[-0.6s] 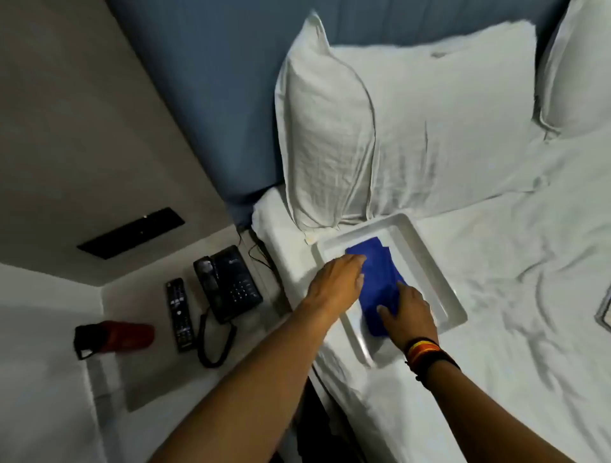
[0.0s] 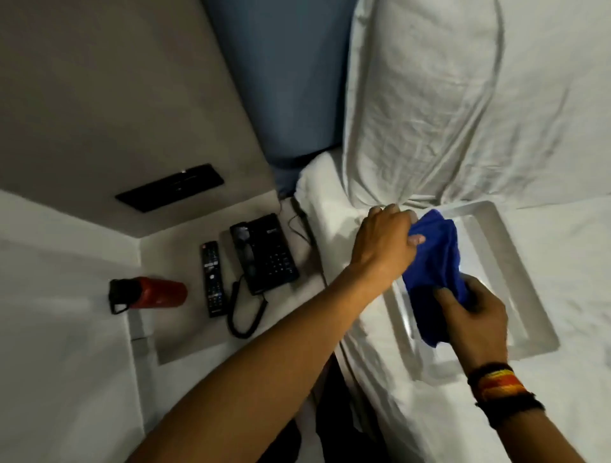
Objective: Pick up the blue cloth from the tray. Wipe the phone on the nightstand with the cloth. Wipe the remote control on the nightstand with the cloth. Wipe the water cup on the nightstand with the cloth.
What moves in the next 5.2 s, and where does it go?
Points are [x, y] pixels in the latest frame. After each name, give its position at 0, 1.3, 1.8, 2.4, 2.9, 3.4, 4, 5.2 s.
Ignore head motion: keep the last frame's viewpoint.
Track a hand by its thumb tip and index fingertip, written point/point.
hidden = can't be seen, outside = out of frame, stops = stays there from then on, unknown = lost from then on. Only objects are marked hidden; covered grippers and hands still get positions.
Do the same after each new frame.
blue cloth: [433, 272] [243, 253] [270, 292] [269, 241] [257, 290] [210, 262] [209, 266] [180, 285]
left hand: [417, 231]/[410, 221] [263, 290]/[245, 273] [253, 294]/[242, 273] [260, 291]/[242, 272] [249, 298]/[225, 279] [223, 318]/[206, 300] [227, 315]/[205, 299] [146, 282]/[136, 276]
right hand: [436, 291]/[437, 284] [233, 249]/[232, 224] [268, 307]/[252, 285] [266, 247]/[254, 223] [264, 288]/[254, 265] [221, 275]/[196, 254] [211, 267]/[197, 250] [185, 284]/[178, 260]

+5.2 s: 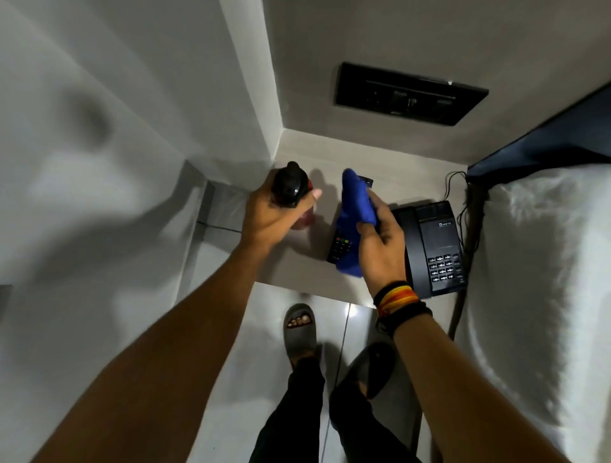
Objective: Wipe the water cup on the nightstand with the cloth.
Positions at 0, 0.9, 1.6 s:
blue cloth: [354, 221] [411, 300] [499, 320]
red water bottle with black lid: [295, 196] [283, 187] [292, 205]
left hand: [319, 194]/[296, 176] [295, 161]/[280, 165] [309, 238]/[264, 229]
right hand: [364, 225]/[369, 191] [438, 291]/[438, 276] [548, 319]/[520, 299]

